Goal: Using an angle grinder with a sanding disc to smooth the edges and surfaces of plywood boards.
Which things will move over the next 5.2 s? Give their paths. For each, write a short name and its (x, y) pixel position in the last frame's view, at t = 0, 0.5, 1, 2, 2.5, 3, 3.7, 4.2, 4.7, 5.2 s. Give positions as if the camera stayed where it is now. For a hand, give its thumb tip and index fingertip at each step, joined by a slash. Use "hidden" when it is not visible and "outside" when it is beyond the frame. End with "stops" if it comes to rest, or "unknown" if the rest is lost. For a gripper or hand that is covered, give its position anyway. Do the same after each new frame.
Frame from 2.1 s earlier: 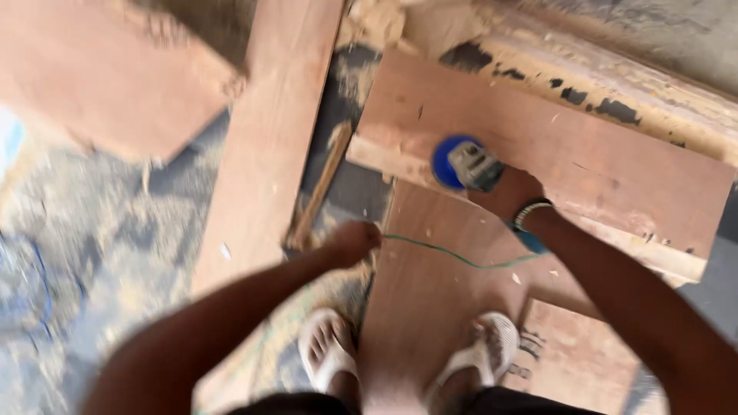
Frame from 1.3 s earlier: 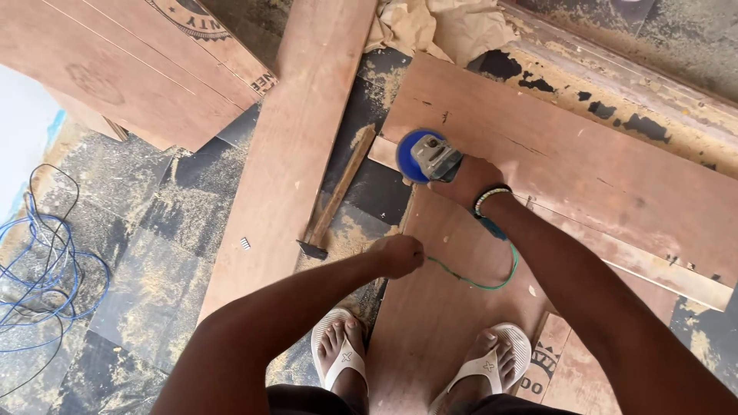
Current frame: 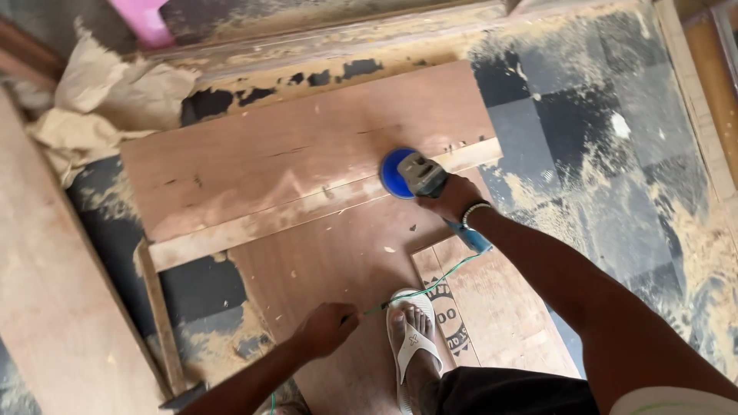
teal angle grinder with blue sanding disc: (429, 184) (467, 181) (485, 177) (384, 187) (214, 221) (258, 208) (381, 155) (154, 312) outside (18, 412)
plywood board with edge strip: (314, 161) (314, 161) (314, 161) (314, 161) (314, 161) (314, 161) (314, 161) (314, 161) (302, 151) (291, 155)
green power cord: (398, 300) (424, 301) (425, 296) (399, 312) (307, 335) (313, 330) (343, 303) outside (144, 395) (161, 399)
left hand: (359, 317)/(351, 323) (375, 318)/(370, 325) (373, 317)/(369, 324) (370, 319)/(365, 319) (320, 331)/(315, 330) (323, 332)/(318, 331) (346, 317)/(332, 306) (206, 350)/(196, 336) outside outside
right hand: (418, 203)/(438, 195) (450, 191)/(476, 191) (463, 184)/(485, 188) (376, 204)/(397, 192) (224, 243)/(244, 215) (268, 229)/(282, 202) (375, 151)/(380, 158) (252, 238)/(265, 229) (269, 140)/(265, 90) (279, 136)/(268, 83)

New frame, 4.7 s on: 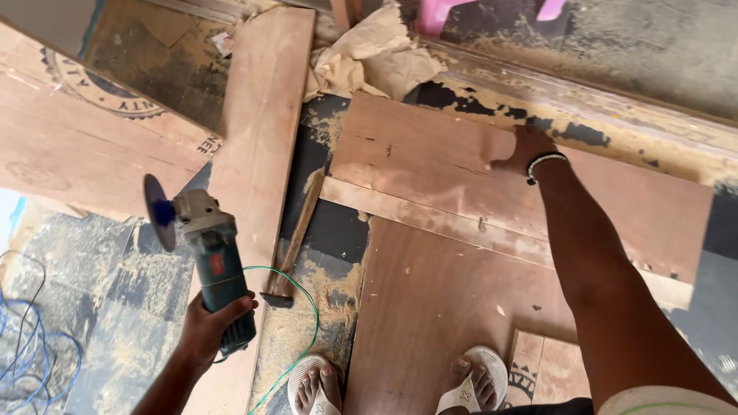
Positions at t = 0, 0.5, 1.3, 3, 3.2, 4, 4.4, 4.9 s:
teal angle grinder with blue sanding disc: (212, 256) (216, 233) (226, 222) (234, 250) (234, 250) (234, 250) (240, 240) (224, 243)
plywood board with edge strip: (513, 196) (502, 193) (497, 191) (683, 259) (671, 285) (550, 237) (539, 236) (539, 236)
green power cord: (309, 300) (295, 302) (282, 304) (175, 315) (175, 315) (175, 315) (175, 315) (287, 317)
left hand: (248, 302)/(242, 296) (242, 281)/(214, 279) (251, 266)/(215, 254) (547, 270)/(529, 220) (410, 245)/(389, 236) (370, 228)/(360, 234) (299, 277)/(277, 263) (258, 287)/(243, 285)
right hand: (491, 169)/(519, 127) (508, 173)/(529, 124) (539, 204)/(570, 177) unknown

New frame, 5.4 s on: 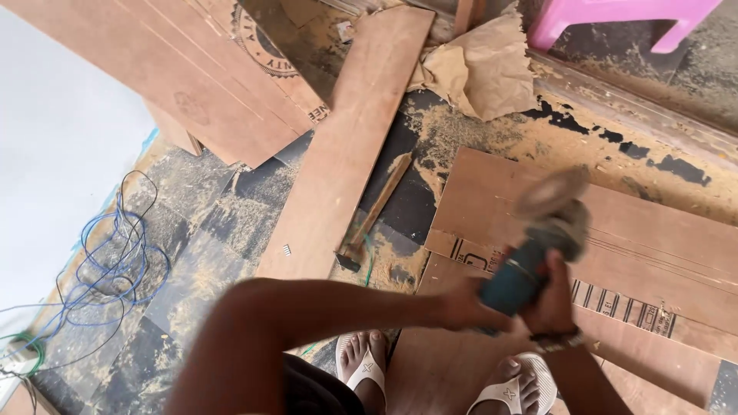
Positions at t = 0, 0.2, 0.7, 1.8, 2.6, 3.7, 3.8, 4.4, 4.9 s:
teal angle grinder with blue sanding disc: (534, 256) (574, 288) (581, 288) (475, 250) (488, 216) (457, 215) (453, 222) (452, 217) (446, 213)
green power cord: (369, 265) (395, 264) (412, 293) (450, 350) (446, 332) (442, 337) (437, 340) (436, 337) (432, 336)
left hand: (505, 325)/(502, 310) (541, 365)/(528, 339) (555, 378)/(532, 330) (409, 408)/(386, 382) (399, 394)/(378, 366) (400, 385)/(380, 360) (399, 385)/(378, 359) (397, 382)/(377, 357) (394, 379)/(374, 354)
right hand: (558, 252)/(518, 245) (601, 288)/(555, 274) (610, 289)/(560, 273) (477, 283)/(500, 253) (481, 244)/(511, 224) (455, 244)/(482, 222) (452, 249)/(480, 226) (449, 244)/(476, 219) (443, 240)/(470, 218)

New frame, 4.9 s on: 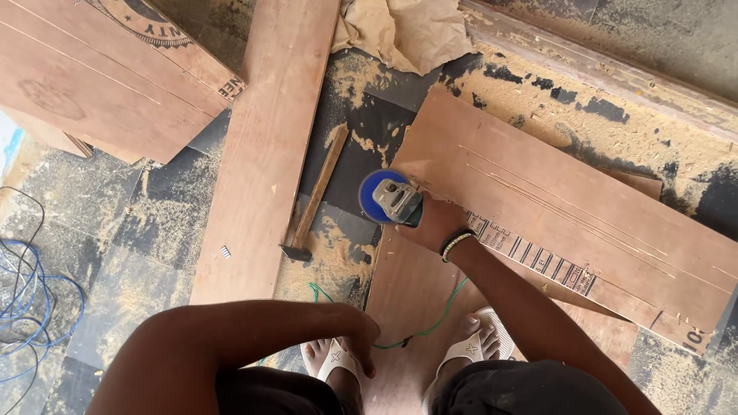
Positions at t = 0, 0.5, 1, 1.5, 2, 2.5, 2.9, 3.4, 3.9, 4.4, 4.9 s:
teal angle grinder with blue sanding disc: (402, 205) (414, 217) (412, 213) (408, 201) (403, 203) (405, 211) (425, 209) (463, 221) (431, 207) (471, 201) (525, 210)
green power cord: (406, 340) (402, 342) (403, 340) (400, 335) (397, 337) (394, 337) (399, 336) (411, 339) (405, 337) (415, 323) (437, 280)
left hand: (370, 379)/(346, 355) (372, 380)/(347, 357) (372, 382)/(344, 358) (371, 380)/(347, 356) (370, 380)/(347, 355) (370, 379)/(346, 355) (372, 379)/(346, 353) (376, 380)/(348, 355) (369, 384)/(348, 356) (384, 337)/(364, 318) (390, 171)/(384, 172)
right hand: (402, 229)/(425, 201) (410, 241)/(434, 214) (410, 236)/(434, 211) (403, 229)/(429, 200) (399, 229)/(423, 202) (403, 236)/(428, 211) (418, 233)/(445, 210) (452, 244)/(481, 225) (424, 232)/(453, 210) (457, 223)/(485, 202) (507, 225)/(536, 211)

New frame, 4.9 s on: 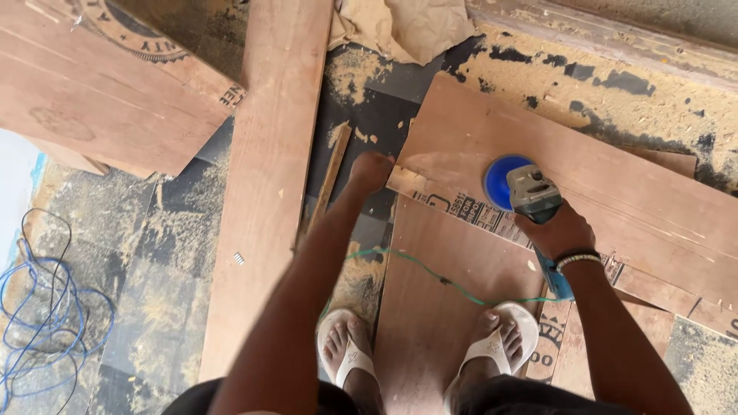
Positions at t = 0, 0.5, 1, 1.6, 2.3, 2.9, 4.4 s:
teal angle grinder with blue sanding disc: (535, 203) (551, 199) (543, 200) (513, 216) (497, 238) (538, 240) (551, 253)
green power cord: (444, 280) (447, 278) (452, 276) (433, 265) (422, 256) (416, 261) (410, 240)
left hand: (391, 167)/(386, 168) (389, 170)/(373, 166) (389, 168)/(376, 168) (445, 270)/(444, 254) (549, 297)/(543, 285) (572, 312)/(553, 291) (566, 325)/(526, 250)
right hand: (514, 221)/(547, 202) (530, 215)/(564, 203) (524, 216)/(556, 198) (498, 237)/(531, 215) (482, 260)/(516, 239) (520, 254)/(544, 245) (533, 285)/(540, 265)

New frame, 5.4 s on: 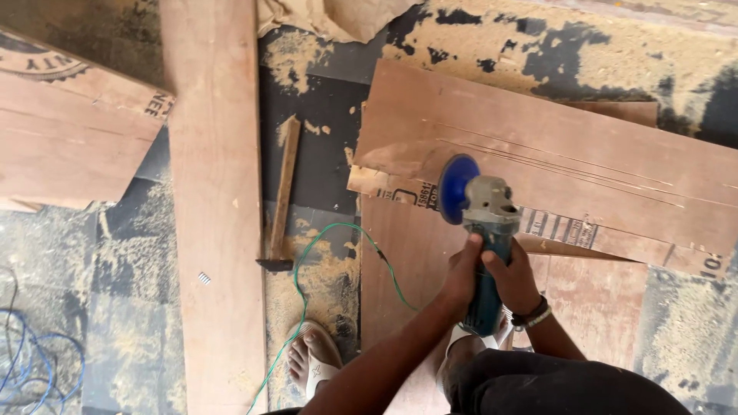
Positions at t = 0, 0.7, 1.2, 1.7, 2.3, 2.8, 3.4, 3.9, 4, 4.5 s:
teal angle grinder with blue sanding disc: (488, 231) (464, 241) (454, 246) (439, 236) (418, 228) (415, 229) (493, 279) (490, 292) (497, 291) (510, 299)
green power cord: (352, 227) (360, 237) (364, 244) (360, 237) (352, 234) (351, 240) (382, 270) (386, 273) stops
left hand: (472, 237)/(496, 253) (436, 243)/(484, 250) (426, 248)/(478, 257) (412, 238)/(463, 242) (393, 231)/(442, 231) (389, 234)/(435, 231) (463, 270)/(507, 289) (461, 282)/(500, 305) (463, 283)/(500, 308) (480, 285)/(515, 313)
right hand: (485, 256)/(485, 239) (459, 260)/(458, 254) (445, 260)/(451, 254) (430, 249)/(438, 241) (409, 240)/(417, 229) (406, 245)/(413, 231) (482, 292)/(487, 290) (482, 304)/(488, 304) (488, 303)/(491, 301) (499, 307)/(499, 308)

